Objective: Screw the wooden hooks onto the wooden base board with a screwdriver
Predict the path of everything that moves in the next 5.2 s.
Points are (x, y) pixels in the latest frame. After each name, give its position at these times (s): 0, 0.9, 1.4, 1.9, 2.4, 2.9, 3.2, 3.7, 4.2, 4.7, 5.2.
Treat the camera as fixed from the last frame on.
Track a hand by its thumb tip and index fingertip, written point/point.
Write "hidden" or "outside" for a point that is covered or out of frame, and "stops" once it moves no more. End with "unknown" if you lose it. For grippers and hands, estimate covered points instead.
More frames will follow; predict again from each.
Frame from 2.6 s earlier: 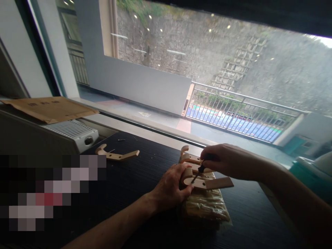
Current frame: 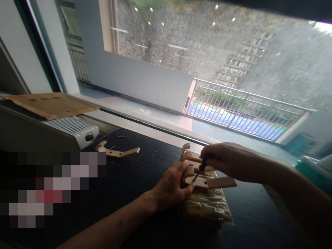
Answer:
small black-handled screwdriver: (202, 167) (203, 167) (204, 169) (205, 167) (202, 167) (202, 168) (202, 168) (203, 169) (204, 171) (204, 168) (203, 176)
left hand: (193, 186)/(195, 164) (193, 186)/(195, 164) (194, 186)/(195, 165) (193, 186)/(194, 165) (193, 186)/(195, 165) (194, 185)/(196, 165) (193, 185)/(196, 165) (194, 185)/(197, 165) (194, 185)/(196, 166) (193, 186)/(196, 165) (192, 189)/(198, 178)
right hand: (208, 161)/(206, 166) (206, 160)/(204, 165) (212, 166)/(202, 165) (209, 163)/(208, 165) (208, 160)/(204, 166) (207, 163)/(202, 163) (204, 160)/(203, 166) (209, 165)/(205, 169) (205, 165)/(207, 168) (207, 162)/(207, 167) (205, 168)/(209, 174)

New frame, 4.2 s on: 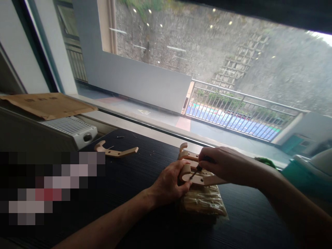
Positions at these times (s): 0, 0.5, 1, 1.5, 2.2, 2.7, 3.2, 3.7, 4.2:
left hand: (190, 183)/(193, 165) (190, 183)/(192, 164) (188, 186)/(194, 175) (189, 191)/(192, 177) (190, 191)/(194, 171) stops
right hand: (200, 163)/(203, 166) (202, 160)/(203, 165) (200, 165)/(204, 171) (195, 164)/(203, 169) (200, 164)/(204, 172) (199, 168)/(202, 173) (197, 164)/(200, 166) (199, 165)/(204, 172) (202, 166)/(202, 174)

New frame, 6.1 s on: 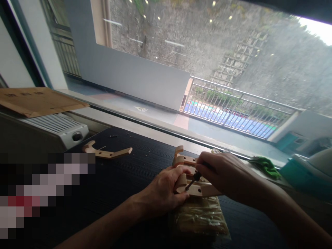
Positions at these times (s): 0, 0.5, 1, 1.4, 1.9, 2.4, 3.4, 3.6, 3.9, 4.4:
right hand: (198, 164)/(203, 174) (203, 172)/(203, 180) (201, 170)/(202, 172) (203, 168)/(202, 176) (202, 173)/(199, 173) (201, 168)/(202, 174) (199, 167)/(202, 172) (201, 170)/(199, 178) (197, 167)/(201, 177) (202, 171)/(201, 178)

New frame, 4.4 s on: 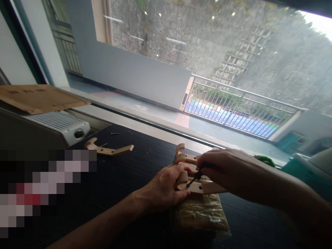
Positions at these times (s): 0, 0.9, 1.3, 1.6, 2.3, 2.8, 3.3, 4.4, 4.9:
left hand: (190, 193)/(195, 173) (189, 193)/(195, 173) (189, 193)/(194, 174) (190, 192)/(196, 174) (188, 194)/(195, 175) (186, 196)/(192, 182) (187, 198)/(194, 179) stops
right hand: (203, 168)/(202, 175) (202, 168)/(197, 173) (199, 164)/(203, 173) (206, 169)/(200, 172) (204, 174)/(202, 178) (199, 174)/(196, 180) (205, 175)/(199, 180) (203, 167)/(200, 173) (205, 174)/(195, 177)

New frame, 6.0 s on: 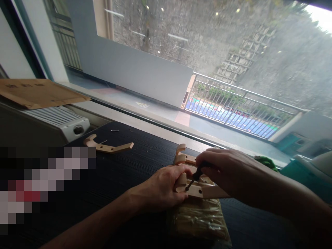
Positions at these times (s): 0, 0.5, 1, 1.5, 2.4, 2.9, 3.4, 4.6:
right hand: (203, 169)/(197, 174) (202, 174)/(200, 179) (199, 166)/(200, 175) (203, 173)/(200, 178) (202, 172)/(196, 174) (201, 169)/(205, 174) (205, 168)/(200, 171) (199, 168)/(200, 174)

